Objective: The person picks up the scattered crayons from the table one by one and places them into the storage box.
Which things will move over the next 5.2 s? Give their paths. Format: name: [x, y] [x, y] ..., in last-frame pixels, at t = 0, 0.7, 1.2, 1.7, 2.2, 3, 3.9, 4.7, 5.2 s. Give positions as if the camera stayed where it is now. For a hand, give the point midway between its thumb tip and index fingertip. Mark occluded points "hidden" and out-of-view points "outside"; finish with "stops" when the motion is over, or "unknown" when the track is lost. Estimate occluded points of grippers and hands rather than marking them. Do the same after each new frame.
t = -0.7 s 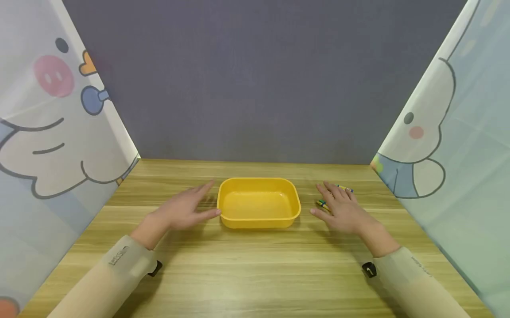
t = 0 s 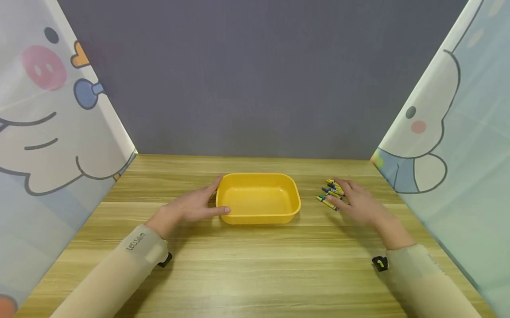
white crayon with yellow wrapper: hidden [334, 198] [334, 197] [330, 190] [296, 181] [239, 183] [237, 194] stops
right hand: [334, 189] [347, 206] [345, 207] [340, 196] [305, 185] [245, 186] [241, 197] [241, 194] [239, 186]

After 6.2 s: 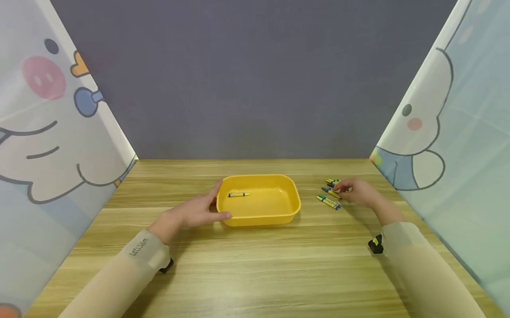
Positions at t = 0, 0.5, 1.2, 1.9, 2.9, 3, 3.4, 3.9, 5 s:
blue crayon with yellow wrapper: [331, 193] [331, 193] [312, 181] [267, 182] [236, 195] stops
right hand: [340, 195] [339, 198] [319, 184] [272, 184] [238, 197] [239, 198] [239, 200] [238, 200] [238, 190]

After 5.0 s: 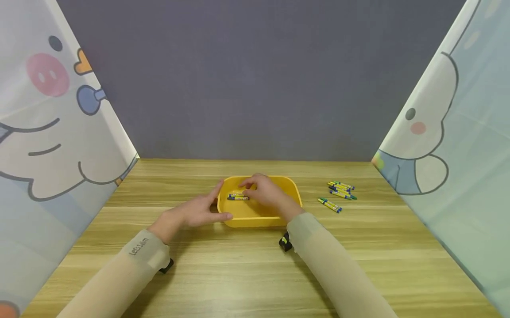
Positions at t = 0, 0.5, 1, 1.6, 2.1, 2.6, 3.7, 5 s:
green crayon with yellow wrapper: [331, 204] [331, 204] [331, 204] [331, 204] [327, 193] [296, 180] [238, 195] [238, 201]
right hand: [239, 191] [291, 178] [332, 201] [338, 207] [333, 196] [301, 182] [241, 197] [238, 202]

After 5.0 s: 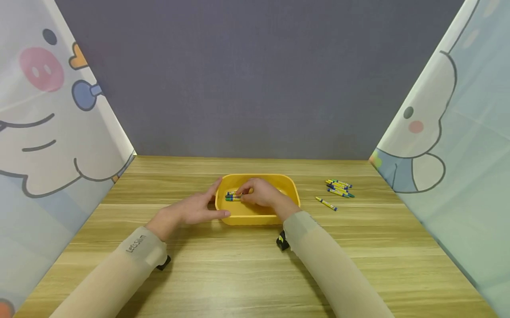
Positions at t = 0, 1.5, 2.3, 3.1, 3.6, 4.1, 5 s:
yellow crayon with yellow wrapper: [327, 204] [325, 203] [320, 191] [280, 184] [248, 190] [229, 196] [233, 203]
right hand: [236, 200] [329, 206] [328, 196] [286, 187] [251, 193] [232, 199] [236, 206]

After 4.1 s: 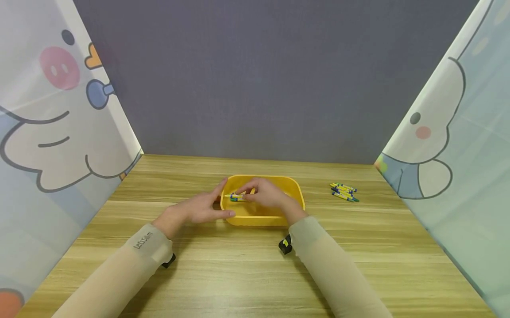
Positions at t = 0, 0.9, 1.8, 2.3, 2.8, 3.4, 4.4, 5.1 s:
dark green crayon with yellow wrapper: [348, 197] [348, 197] [348, 197] [348, 198] [348, 198] [357, 200] [334, 184] [268, 187]
right hand: [237, 199] [241, 206] [258, 183] [333, 183] [354, 196] [365, 202] [341, 186] [273, 190]

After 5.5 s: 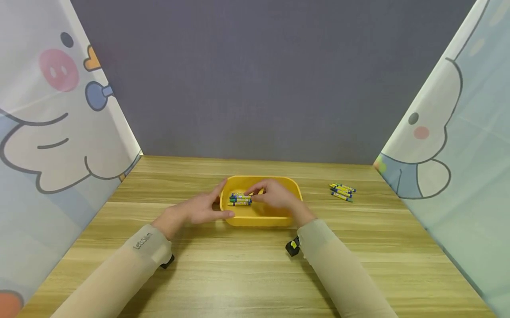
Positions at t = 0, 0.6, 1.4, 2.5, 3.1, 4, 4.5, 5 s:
dark green crayon with yellow wrapper: [247, 197] [241, 206] stops
gray crayon with yellow wrapper: [341, 196] [341, 196] [341, 196] [341, 196] [341, 196] [313, 182] [282, 184] [255, 193]
right hand: [247, 200] [242, 208] [241, 207] [338, 189] [348, 201] [318, 186] [286, 188] [259, 196]

